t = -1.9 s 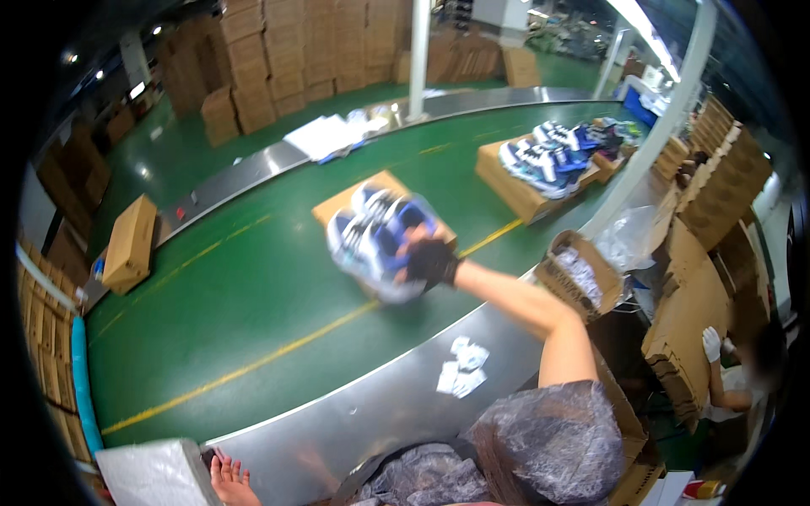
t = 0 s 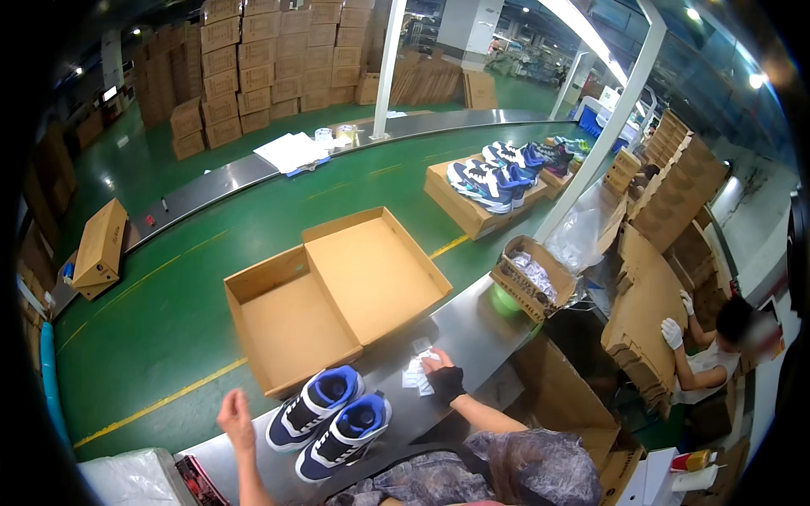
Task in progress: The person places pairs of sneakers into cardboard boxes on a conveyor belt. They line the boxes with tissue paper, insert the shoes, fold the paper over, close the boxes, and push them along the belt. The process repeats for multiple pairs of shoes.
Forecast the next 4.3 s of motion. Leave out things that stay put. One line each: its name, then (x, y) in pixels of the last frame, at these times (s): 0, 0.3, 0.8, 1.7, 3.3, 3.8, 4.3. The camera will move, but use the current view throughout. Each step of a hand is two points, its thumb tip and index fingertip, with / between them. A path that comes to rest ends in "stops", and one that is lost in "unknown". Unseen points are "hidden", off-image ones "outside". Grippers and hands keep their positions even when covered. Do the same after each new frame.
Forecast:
navy and white sneaker: (344, 436) (344, 436) (344, 436) (344, 436) (334, 432) (387, 262) (275, 307)
brown cardboard shoe box: (332, 301) (332, 301) (332, 301) (332, 301) (315, 336) (306, 321) (236, 284)
white patterned tissue paper sheet: (133, 481) (131, 483) (134, 490) (149, 402) (328, 276) (302, 290) (302, 294)
small white desiccant packet: (427, 355) (370, 362) (263, 366) (263, 366) hidden hidden hidden
left hand: (241, 396)/(241, 392) (169, 481)/(165, 479) outside (150, 373)/(159, 367) (233, 372)/(239, 372) (244, 371)/(248, 376) (217, 388)/(205, 395)
right hand: (424, 365)/(426, 359) (356, 344)/(361, 327) (291, 382)/(292, 359) (225, 408)/(215, 351) (364, 425)/(363, 419) (395, 261)/(383, 263) (290, 312)/(295, 305)

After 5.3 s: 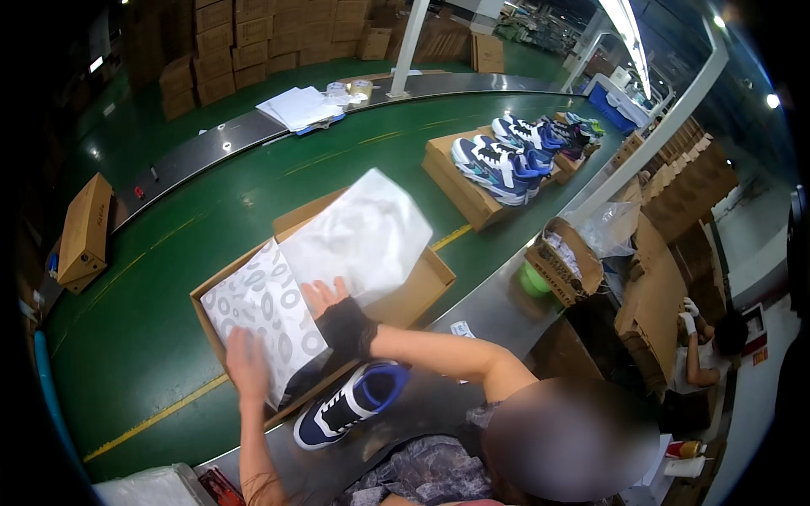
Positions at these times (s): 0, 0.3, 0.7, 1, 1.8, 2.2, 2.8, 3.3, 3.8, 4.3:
navy and white sneaker: (351, 405) (351, 405) (351, 405) (347, 400) (209, 421) (190, 404) (258, 340) hidden hidden hidden
brown cardboard shoe box: (310, 310) (310, 310) (310, 310) (310, 310) (310, 310) (310, 310) (310, 310) (251, 332) (210, 381) (217, 384)
white patterned tissue paper sheet: (316, 278) (317, 280) (290, 309) (290, 309) (290, 309) (264, 319) (240, 362) (240, 362) hidden hidden
left hand: (258, 344)/(249, 331) (312, 365)/(287, 335) (299, 396)/(271, 370) (370, 418)/(331, 389) (233, 447)/(187, 429) (203, 426)/(182, 415) (274, 334)/(275, 350) (222, 365)/(238, 354) (239, 390)/(237, 391) (183, 387)/(217, 376)
right hand: (311, 330)/(304, 312) (347, 356)/(352, 351) (402, 323)/(408, 321) (395, 367)/(389, 361) (322, 389)/(326, 324) (257, 358)/(255, 340) (348, 410)/(328, 388) (341, 351)/(331, 334) (329, 382)/(298, 374) (300, 304)/(275, 270)

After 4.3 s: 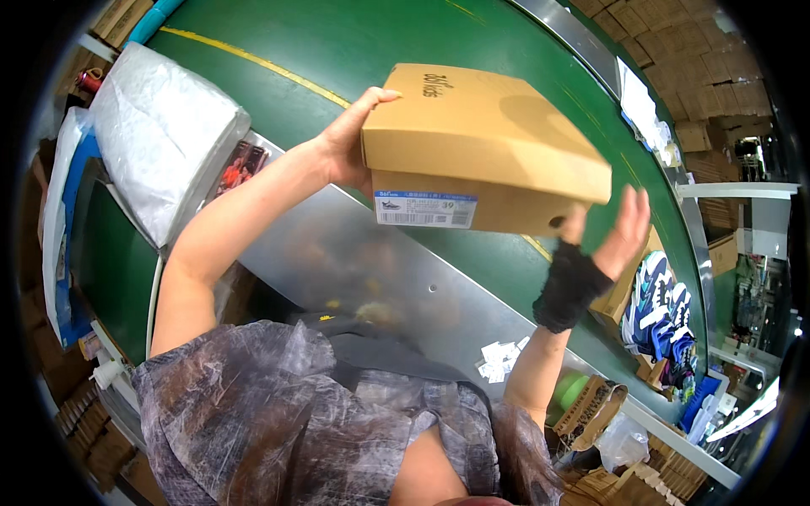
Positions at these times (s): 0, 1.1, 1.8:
brown cardboard shoe box: (481, 149) (141, 226) (399, 236)
left hand: (398, 91)/(423, 129) (80, 314)/(105, 282) (316, 251)/(336, 238)
right hand: (581, 217)/(620, 191) (437, 277)/(449, 263) (394, 327)/(405, 300)

